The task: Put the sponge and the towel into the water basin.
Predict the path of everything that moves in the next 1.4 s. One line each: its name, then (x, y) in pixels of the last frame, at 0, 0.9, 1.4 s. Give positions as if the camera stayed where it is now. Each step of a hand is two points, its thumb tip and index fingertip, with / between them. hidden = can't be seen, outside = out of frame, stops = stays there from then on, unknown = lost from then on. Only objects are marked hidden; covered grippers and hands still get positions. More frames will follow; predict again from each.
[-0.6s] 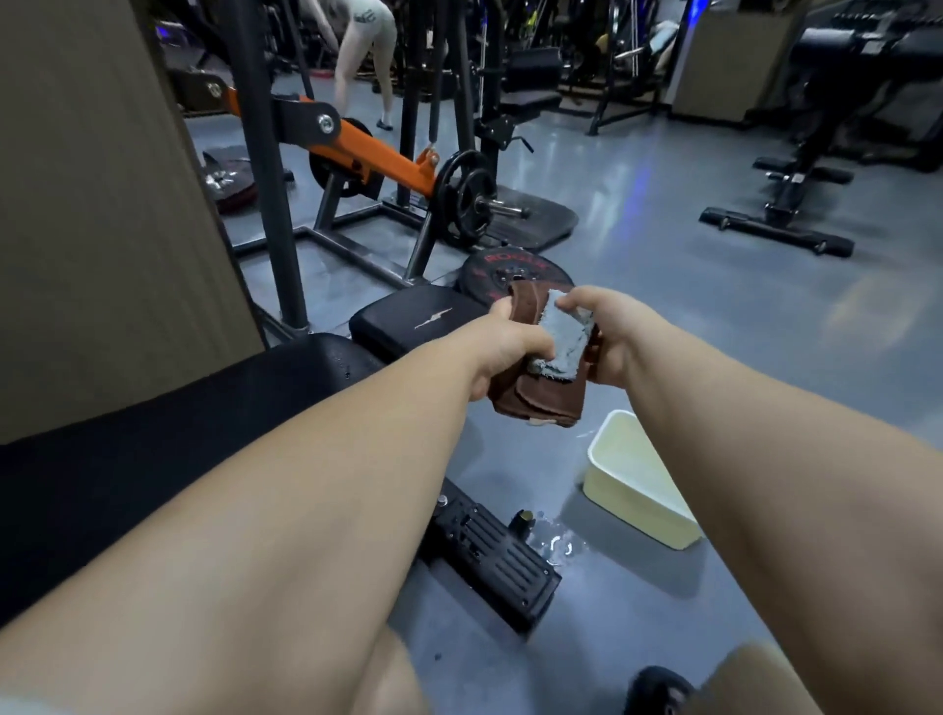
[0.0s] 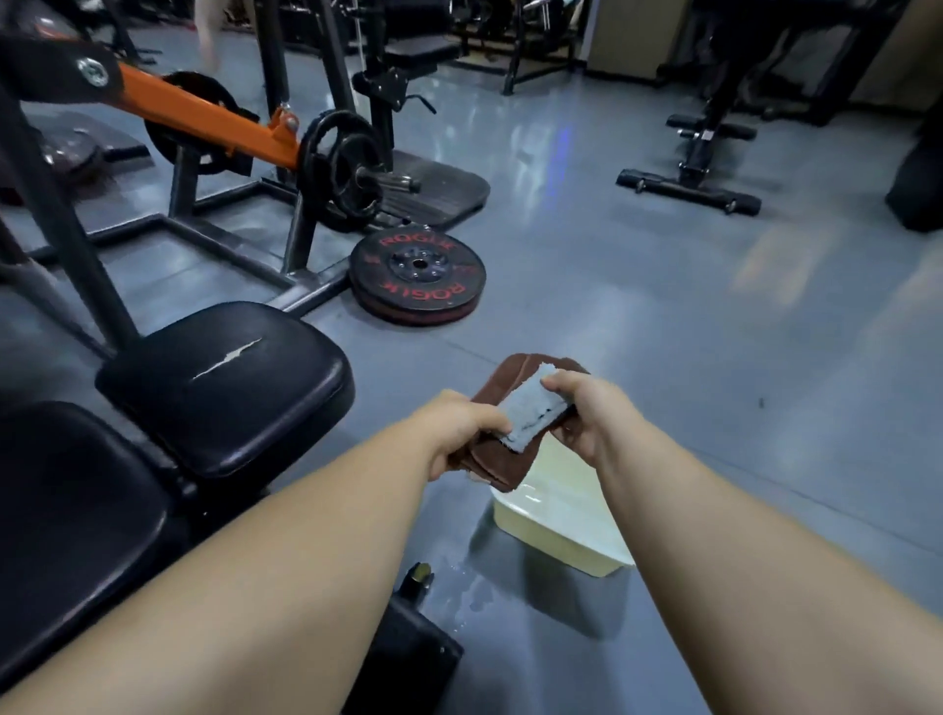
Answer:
brown towel with gray sponge: (523, 416) (514, 470) (507, 479)
left hand: (507, 429)/(493, 420) (489, 461)/(466, 445) (478, 463)/(467, 448)
right hand: (540, 387)/(542, 385) (531, 463)/(541, 461) (524, 472)/(543, 467)

